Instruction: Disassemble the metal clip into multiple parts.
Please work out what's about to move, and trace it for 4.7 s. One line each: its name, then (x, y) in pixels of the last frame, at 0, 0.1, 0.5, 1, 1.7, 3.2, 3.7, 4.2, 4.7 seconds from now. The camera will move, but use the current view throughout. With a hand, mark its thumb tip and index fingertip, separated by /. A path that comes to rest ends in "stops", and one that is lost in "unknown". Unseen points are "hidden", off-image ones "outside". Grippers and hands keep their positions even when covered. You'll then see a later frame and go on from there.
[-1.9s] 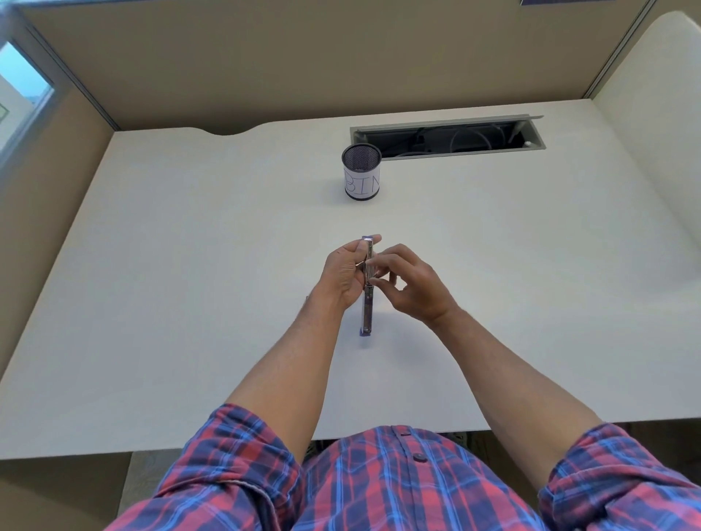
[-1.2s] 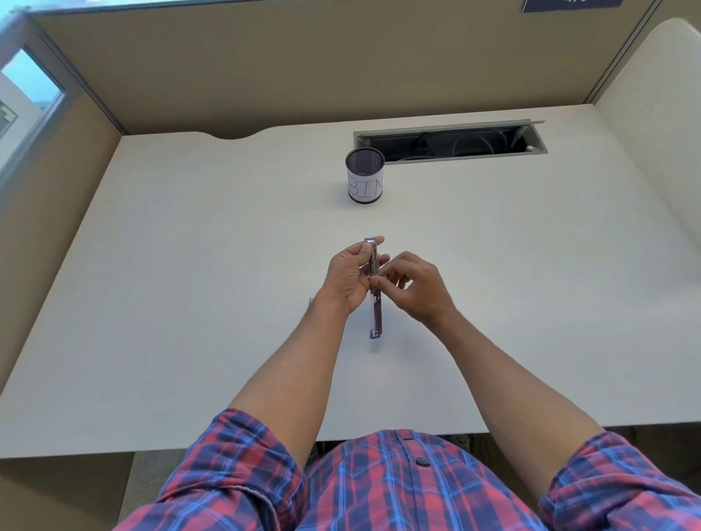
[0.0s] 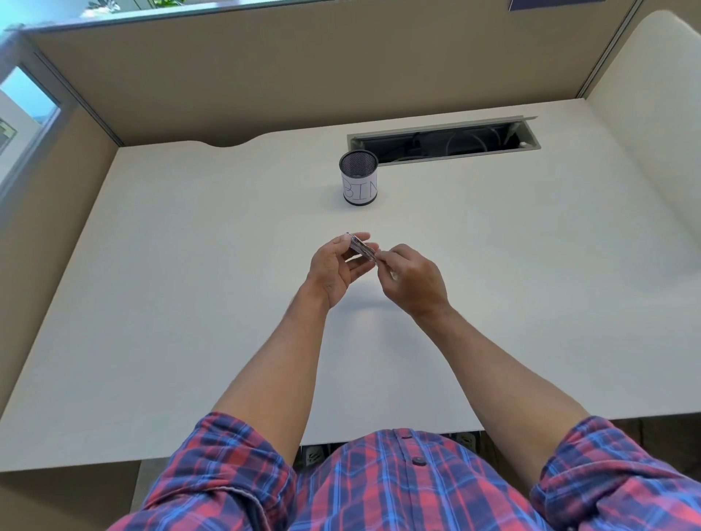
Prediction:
metal stapler with purple trim: (372, 257) (372, 256) (370, 259) (374, 263) (369, 263) (377, 268) (379, 268) (370, 277) (359, 272)
left hand: (349, 238)/(369, 240) (347, 242)/(367, 242) (345, 248)/(363, 248) (349, 255)/(352, 249) (354, 259)/(354, 249) (371, 238)/(373, 209) (369, 236)/(372, 227) (360, 240)/(371, 246) (368, 240)/(370, 248)
right hand: (386, 262)/(383, 260) (385, 261)/(383, 260) (379, 257)/(376, 253) (382, 257)/(380, 262) (378, 263)/(384, 264) (387, 258)/(384, 254) (389, 254)/(386, 249) (373, 255)/(374, 254) (378, 267)/(381, 265)

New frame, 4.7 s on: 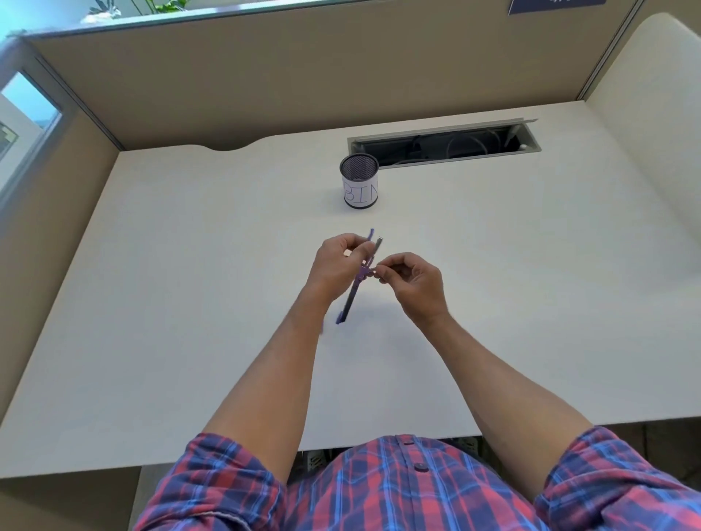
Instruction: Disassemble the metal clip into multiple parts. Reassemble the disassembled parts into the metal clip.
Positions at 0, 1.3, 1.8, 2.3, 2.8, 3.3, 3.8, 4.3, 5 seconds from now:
metal stapler with purple trim: (360, 276) (367, 281) (374, 274) (371, 282) (369, 290) (390, 286) (390, 289) (401, 290) (402, 292)
left hand: (369, 244)/(371, 252) (377, 263)/(379, 266) (371, 246)/(380, 248) (369, 255)/(377, 254) (381, 270)/(383, 267) (396, 292)/(398, 280) (402, 295)/(394, 292) (398, 297)/(395, 291) (390, 293)/(396, 289)
right hand: (379, 271)/(382, 269) (419, 284)/(420, 278) (381, 268)/(384, 270) (376, 269)/(376, 261) (377, 271)/(384, 269) (395, 274)/(401, 279) (396, 289)/(397, 288) (400, 300)/(401, 294) (406, 300)/(403, 291)

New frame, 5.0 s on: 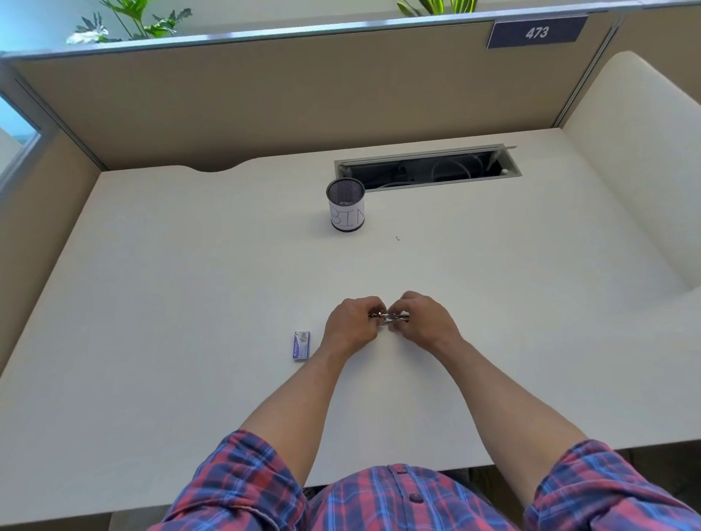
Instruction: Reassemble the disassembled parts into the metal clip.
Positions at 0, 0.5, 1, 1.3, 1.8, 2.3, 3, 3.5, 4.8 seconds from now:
metal stapler with purple trim: (389, 316) (384, 317) (371, 320) stops
small blue and white staple box: (301, 345) (301, 345) (310, 339) (316, 336) (325, 330) (331, 327) stops
left hand: (377, 319)/(383, 315) (375, 320)/(374, 307) (322, 327)/(294, 315) (306, 343)/(296, 328) (322, 340)/(329, 323) (331, 338)/(320, 323) (332, 327)/(316, 324) (329, 327)/(318, 323) (328, 330)/(323, 328)
right hand: (393, 325)/(390, 315) (388, 322)/(385, 309) (365, 319)/(371, 327) (350, 333)/(363, 340) (337, 327)/(337, 328) (342, 329)/(344, 323) (342, 325)/(345, 317) (337, 325)/(342, 318) (342, 333)/(346, 321)

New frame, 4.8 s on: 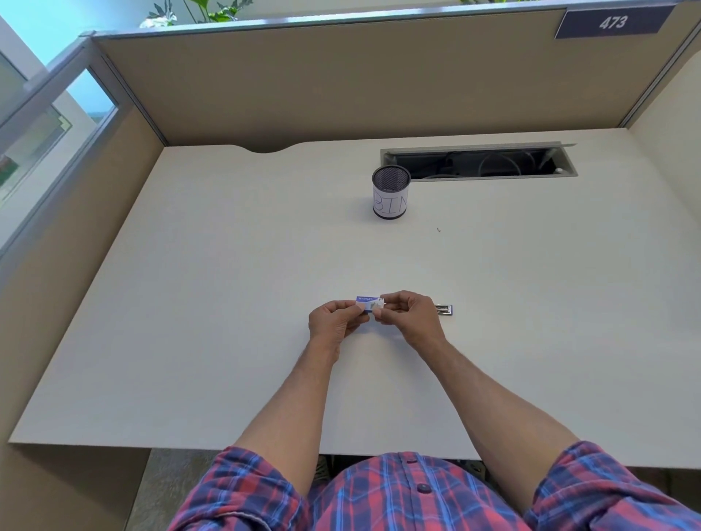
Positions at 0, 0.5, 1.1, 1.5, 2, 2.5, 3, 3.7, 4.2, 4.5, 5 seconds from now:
left hand: (363, 310)/(358, 308) (362, 307)/(359, 306) (361, 303)/(359, 302) (358, 306)/(357, 305) (360, 302)/(360, 304) stops
right hand: (376, 314)/(381, 303) (376, 316)/(385, 302) (396, 307)/(392, 297) (393, 306)/(388, 301) (394, 299)/(391, 295) (392, 303)/(385, 300) (394, 308)/(387, 304) (381, 310)/(383, 308) (384, 307)/(387, 309) (389, 305)/(388, 310) (391, 302)/(393, 307)

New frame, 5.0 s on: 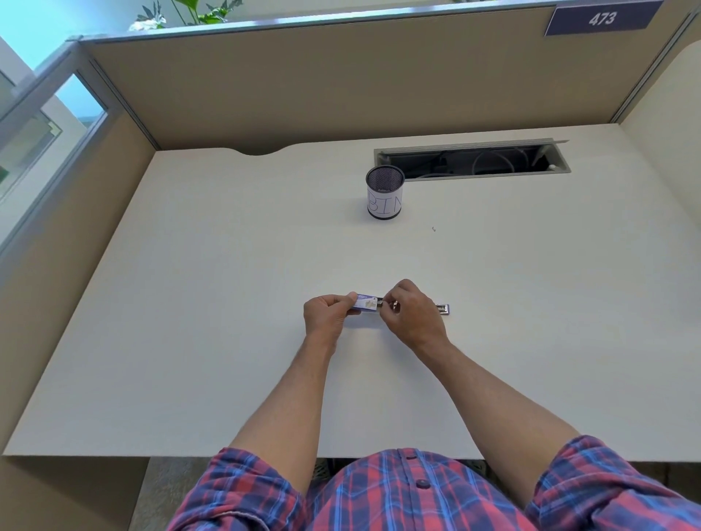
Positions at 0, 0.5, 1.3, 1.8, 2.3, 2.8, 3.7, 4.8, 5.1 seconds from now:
left hand: (356, 299)/(355, 307) (351, 297)/(351, 305) (349, 294)/(349, 301) (345, 292)/(345, 299) (351, 292)/(351, 299) (349, 289)/(348, 295) (367, 293)/(366, 285) (368, 299)/(366, 291) (364, 300)/(361, 293)
right hand: (388, 303)/(390, 308) (396, 300)/(399, 306) (394, 279)/(396, 293) (376, 300)/(375, 288) (387, 297)/(385, 292) (379, 291)/(386, 291) (384, 292)/(387, 300) (384, 298)/(388, 303) (373, 306)/(378, 298)

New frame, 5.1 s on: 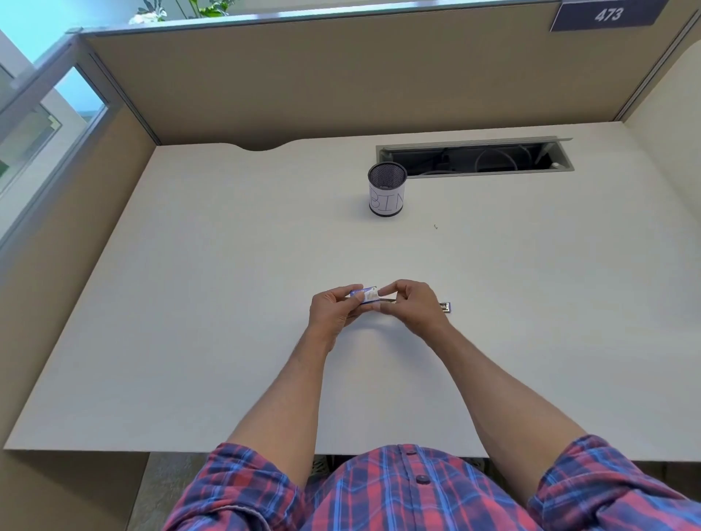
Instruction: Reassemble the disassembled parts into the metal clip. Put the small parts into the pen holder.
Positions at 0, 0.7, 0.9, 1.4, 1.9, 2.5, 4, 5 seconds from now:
small blue and white staple box: (366, 294) (363, 310) (359, 309) (339, 299) (340, 299) (340, 298) hidden hidden
left hand: (365, 297)/(362, 290) (373, 315)/(359, 324) (363, 313)/(351, 320) (336, 298)/(326, 306) (337, 299)/(326, 306) (336, 302)/(325, 308) (361, 299)/(351, 288) (407, 225)/(400, 185)
right hand: (374, 303)/(380, 295) (373, 316)/(368, 301) (380, 314)/(371, 305) (395, 321)/(378, 317) (390, 318)/(394, 318) (392, 322)/(390, 313) (406, 321)/(407, 319) (441, 227)/(441, 231)

